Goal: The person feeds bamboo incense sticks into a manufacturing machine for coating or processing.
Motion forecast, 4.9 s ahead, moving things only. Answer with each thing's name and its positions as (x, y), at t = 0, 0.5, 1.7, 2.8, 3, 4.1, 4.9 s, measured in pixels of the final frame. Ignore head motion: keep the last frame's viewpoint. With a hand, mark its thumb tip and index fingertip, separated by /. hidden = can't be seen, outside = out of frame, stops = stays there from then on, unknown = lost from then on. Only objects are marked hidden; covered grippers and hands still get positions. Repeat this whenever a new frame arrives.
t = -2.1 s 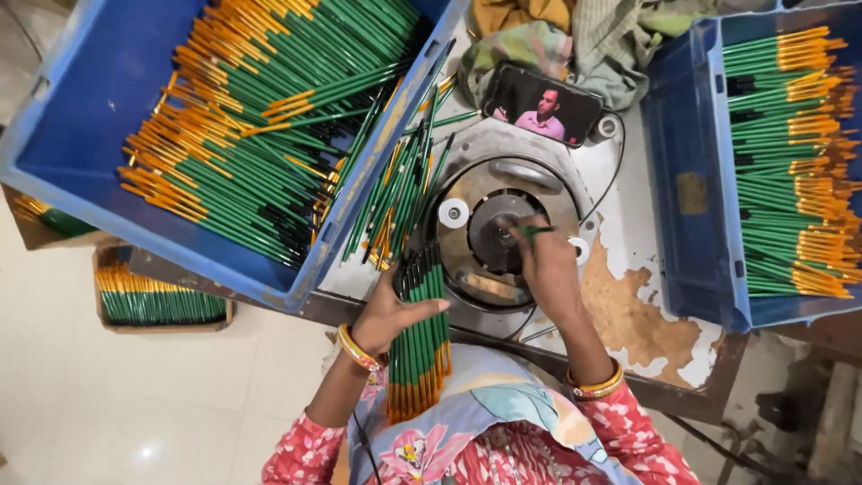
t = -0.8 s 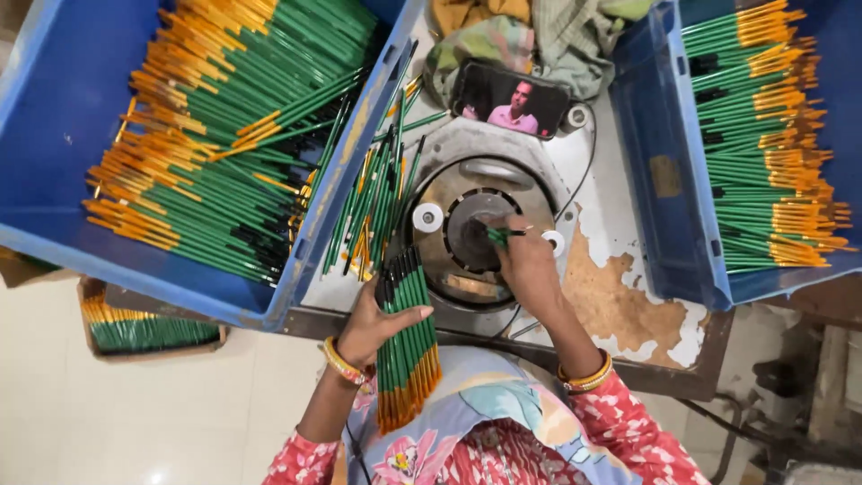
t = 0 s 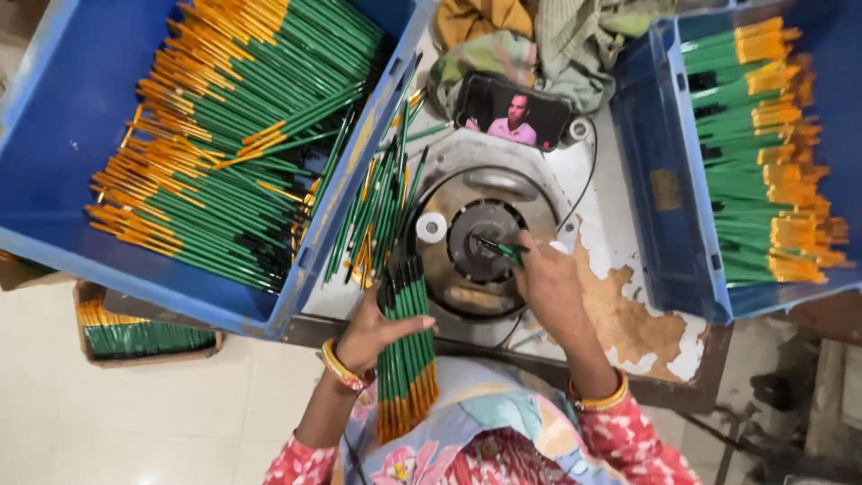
small bunch of green sticks with orange tips: (506, 251) (502, 249) (509, 251) (509, 259) (505, 249) (528, 258) (516, 253)
right hand: (518, 260)/(513, 238) (501, 259)/(504, 239) (505, 266)/(510, 243) (519, 264)/(520, 234) (510, 266)/(510, 241) (528, 268)/(534, 251) (501, 264)/(511, 246)

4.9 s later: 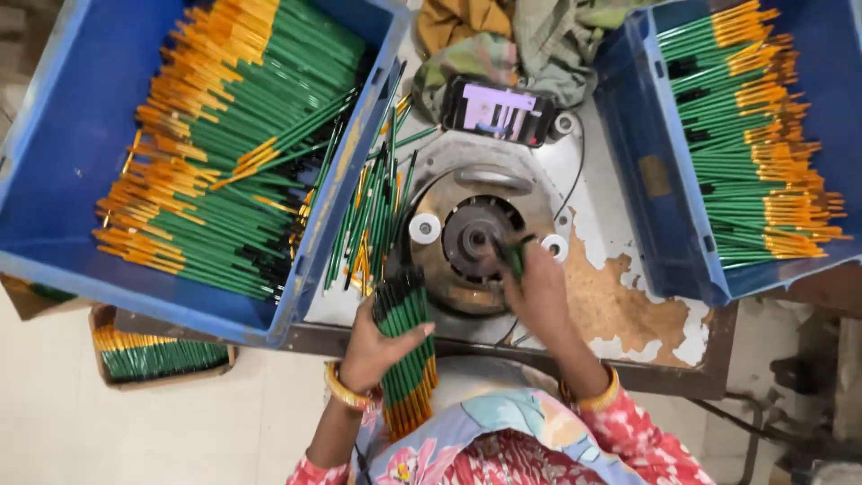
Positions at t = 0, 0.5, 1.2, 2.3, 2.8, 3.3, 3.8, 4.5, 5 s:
small bunch of green sticks with orange tips: (513, 256) (587, 274) (500, 256) (502, 262) (510, 258) (587, 279) (499, 261) (526, 289) (513, 263)
left hand: (430, 327)/(413, 286) (405, 302)/(409, 286) (416, 320)/(405, 297) (411, 319)/(403, 301) (425, 325)/(411, 293) (418, 316)/(410, 301) (409, 316)/(406, 303) (425, 330)/(419, 293) (411, 313)/(405, 295)
right hand: (498, 267)/(507, 249) (562, 254)/(581, 247) (498, 266)/(503, 235) (500, 272)/(504, 239) (499, 270)/(506, 236) (556, 266)/(569, 255) (492, 269)/(500, 242) (511, 297)/(511, 279) (512, 278)/(514, 242)

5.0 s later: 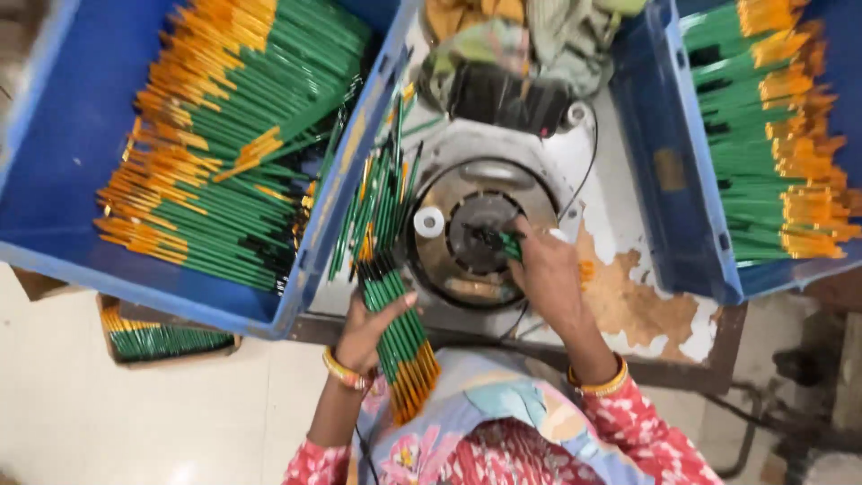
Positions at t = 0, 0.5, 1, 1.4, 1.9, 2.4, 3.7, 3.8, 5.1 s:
large bundle of green sticks with orange tips: (397, 339) (397, 336) (419, 333) (410, 337) (401, 341) (397, 334) (396, 339) (396, 334) (400, 332)
small bunch of green sticks with orange tips: (513, 245) (504, 240) (509, 241) (533, 272) (606, 267) (510, 240) stops
left hand: (410, 298)/(404, 281) (412, 308)/(404, 290) (445, 316)/(431, 286) (438, 318)/(424, 288) (397, 294)/(408, 280) (407, 294)/(405, 283) (408, 298)/(403, 291) (409, 296)/(405, 289) (410, 297)/(404, 282)
right hand: (513, 260)/(514, 224) (498, 249)/(499, 214) (505, 253)/(504, 218) (510, 265)/(517, 248) (556, 243)/(578, 233) (505, 255)/(508, 221) (506, 254)/(510, 219) (504, 249)/(511, 220) (511, 253)/(515, 215)

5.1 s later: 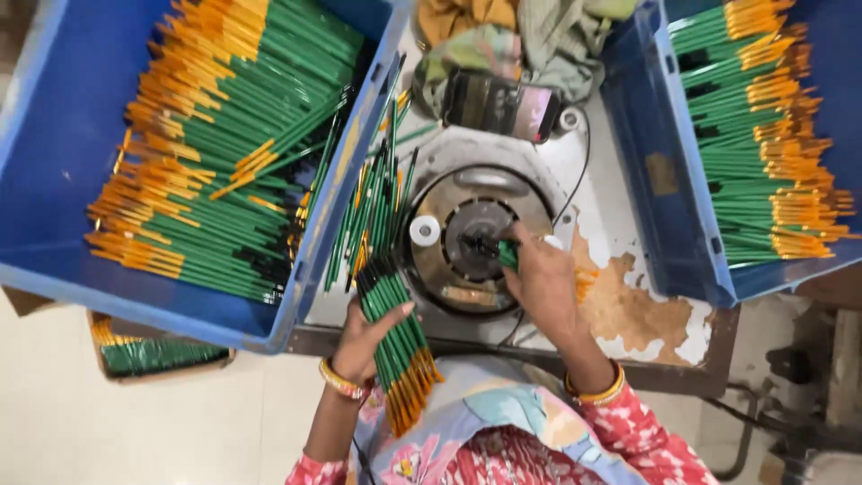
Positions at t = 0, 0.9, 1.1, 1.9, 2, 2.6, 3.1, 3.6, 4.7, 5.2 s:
large bundle of green sticks with orange tips: (396, 346) (398, 343) (402, 353) (372, 327) (377, 334) (385, 333) (382, 335) (393, 340) (428, 351) (401, 346)
small bunch of green sticks with orange tips: (512, 255) (567, 271) (510, 254) (530, 260) (582, 250) (753, 219) hidden hidden hidden hidden
small bunch of green sticks with orange tips: hidden hidden hidden hidden hidden hidden (563, 236) (502, 243) (482, 317) (516, 248)
left hand: (407, 311)/(400, 296) (421, 310)/(409, 296) (411, 309)/(406, 290) (387, 307)/(378, 280) (378, 304)/(380, 287) (402, 311)/(393, 289) (408, 313)/(402, 310) (407, 319)/(406, 311) (456, 357)/(444, 315) (414, 317)/(405, 299)
right hand: (507, 267)/(511, 230) (516, 280)/(527, 258) (503, 266)/(508, 225) (514, 275)/(534, 238) (593, 257)/(597, 229) (730, 177)/(735, 169) (590, 232)/(585, 231) (501, 255)/(505, 245) (478, 335)/(480, 320) (511, 255)/(518, 241)

